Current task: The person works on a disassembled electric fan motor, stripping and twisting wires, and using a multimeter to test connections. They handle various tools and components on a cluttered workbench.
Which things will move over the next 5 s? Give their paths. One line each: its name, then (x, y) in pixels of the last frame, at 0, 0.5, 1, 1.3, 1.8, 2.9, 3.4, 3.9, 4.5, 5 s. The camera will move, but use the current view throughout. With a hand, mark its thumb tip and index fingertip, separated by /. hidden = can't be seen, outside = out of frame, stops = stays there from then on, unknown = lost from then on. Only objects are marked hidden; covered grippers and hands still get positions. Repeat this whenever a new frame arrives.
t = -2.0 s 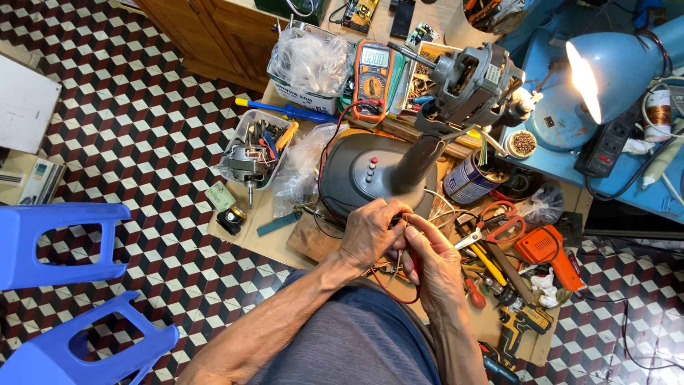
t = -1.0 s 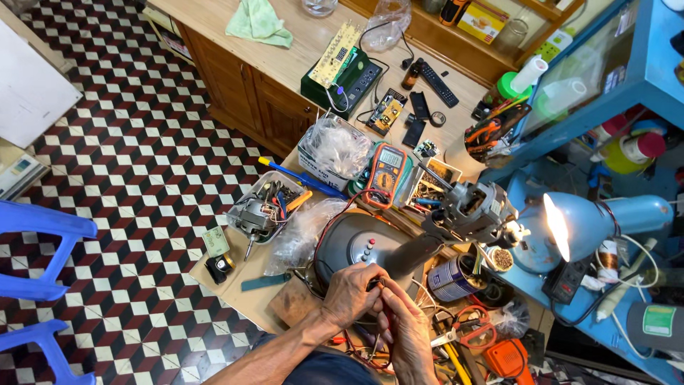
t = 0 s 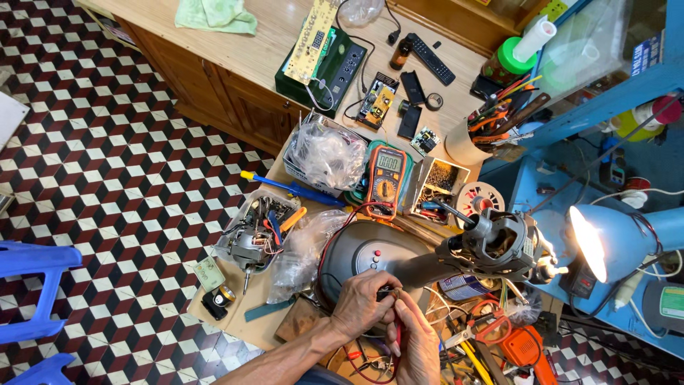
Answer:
red multimeter probe: (399, 329) (396, 326) (396, 325) (396, 325) (408, 332) (427, 364) (427, 364) (427, 364) (427, 364) hidden
small black capacitor: (385, 291) (383, 288) (383, 287) (383, 287) (389, 295) (554, 247) stops
left hand: (396, 293)/(394, 284) (398, 290)/(394, 281) (398, 289)/(394, 280) (398, 289)/(394, 279) (406, 296)/(403, 288) (581, 261)/(572, 237) (540, 308)/(535, 305) (463, 336)/(488, 342) (420, 317)/(409, 335) (394, 325)/(377, 334)
right hand: (403, 303)/(396, 290) (403, 301)/(396, 287) (403, 300)/(397, 286) (403, 299)/(396, 286) (421, 307)/(412, 295) (494, 379)/(491, 365) (525, 369)/(510, 363) (489, 363)/(487, 335) outside (435, 382)/(436, 369)

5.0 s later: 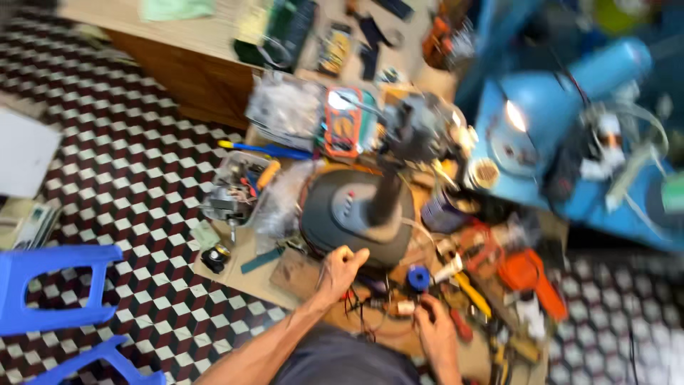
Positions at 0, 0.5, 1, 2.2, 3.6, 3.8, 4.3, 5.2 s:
crumpled clear bag of small parts: (286, 109) (286, 109) (287, 109) (285, 112) (286, 100) (291, 110) (294, 98) (312, 118)
left hand: (363, 253)/(350, 265) (303, 226)/(309, 229) (299, 129)/(292, 100) (276, 132)/(276, 127) (258, 115)/(265, 90) (275, 120)/(280, 109) (278, 115)/(274, 101) (325, 168)/(321, 160)
right hand: (417, 309)/(420, 299) (350, 276)/(352, 261) (317, 245)/(325, 233) (281, 134)/(283, 109) (302, 112)/(312, 81) (301, 117)/(307, 114) (292, 93)/(291, 91) (349, 278)/(354, 271)

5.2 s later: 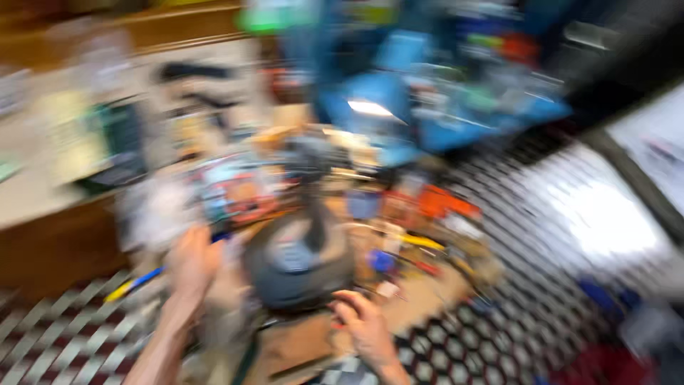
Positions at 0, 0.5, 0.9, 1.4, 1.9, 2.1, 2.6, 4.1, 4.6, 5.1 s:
plastic bag of scrap wires: hidden hidden hidden outside outside outside outside outside outside (680, 212)
left hand: (220, 244)/(209, 241) outside outside outside outside outside outside outside outside outside
right hand: (339, 306)/(334, 297) outside outside outside outside outside outside outside outside (636, 215)/(626, 206)

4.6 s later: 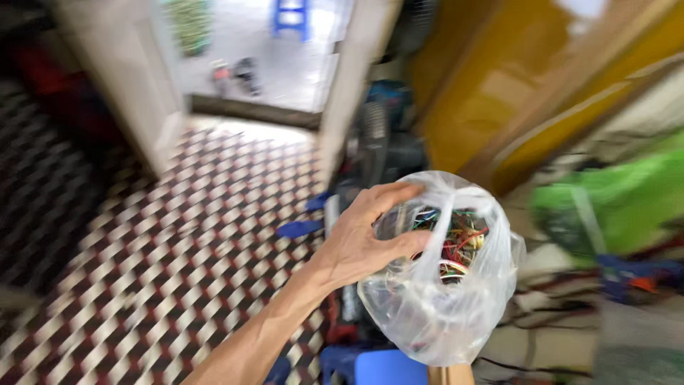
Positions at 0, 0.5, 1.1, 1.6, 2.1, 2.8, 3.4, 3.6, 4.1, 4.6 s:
plastic bag of scrap wires: (444, 267) (287, 283) outside hidden hidden outside outside outside outside hidden
left hand: (422, 241)/(415, 195) (283, 373)/(247, 314) outside unknown
right hand: (467, 286)/(450, 268) (259, 304)/(246, 291) outside outside unknown

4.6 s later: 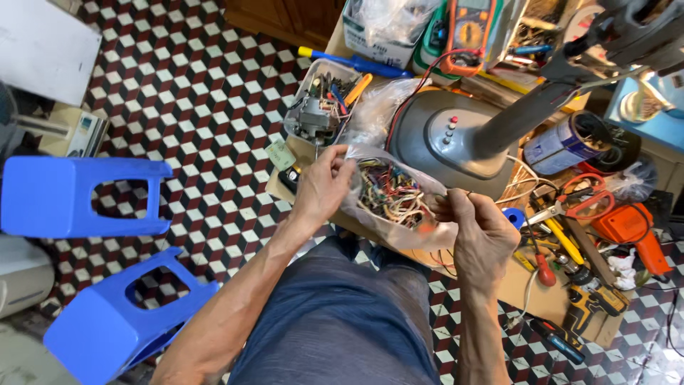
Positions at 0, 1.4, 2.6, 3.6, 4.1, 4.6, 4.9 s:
plastic bag of scrap wires: (395, 198) (399, 194) (399, 198) (393, 196) (407, 205) (403, 201) (386, 196)
short green wire: hidden hidden hidden hidden hidden (479, 210) (504, 213)
left hand: (352, 161)/(348, 144) (388, 204)/(393, 198) (364, 150)/(371, 148) (420, 203)/(430, 184) (423, 207)/(436, 197) (406, 202)/(414, 192) (408, 192)/(409, 186)
right hand: (458, 197)/(451, 194) (454, 212)/(449, 195) (379, 224)/(380, 214) (410, 197)/(402, 189) (463, 206)/(450, 205) (524, 218)/(513, 214) (564, 229)/(557, 223)

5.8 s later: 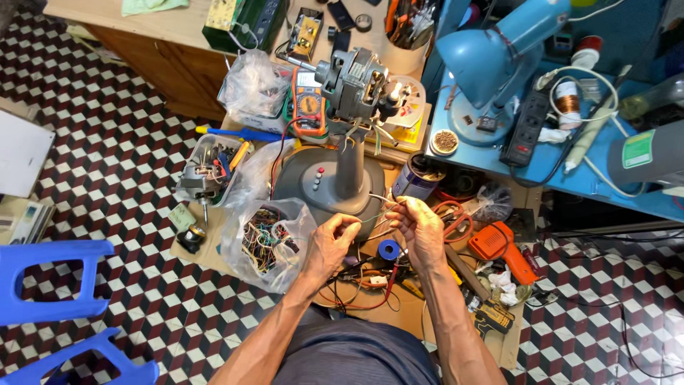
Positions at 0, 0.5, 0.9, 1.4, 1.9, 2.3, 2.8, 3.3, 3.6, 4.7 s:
short green wire: (372, 217) (372, 215) (371, 205) (364, 198) (363, 201) (365, 176) (358, 149) (359, 150) (364, 159) (348, 214)
left hand: (355, 226)/(357, 224) (351, 223)/(351, 220) (346, 217)/(345, 212) (334, 208)/(335, 203) (335, 212)/(334, 208) (335, 198)/(333, 200) (330, 180)/(332, 180) (328, 181)/(332, 182) (330, 187)/(332, 186) (331, 226)/(331, 222)
right hand: (411, 202)/(400, 200) (412, 205)/(402, 202) (414, 193)/(406, 189) (414, 187)/(407, 185) (413, 184)/(406, 182) (414, 163)/(406, 162) (395, 121)/(391, 121) (399, 125)/(393, 126) (426, 131)/(419, 133) (429, 300)/(429, 300)

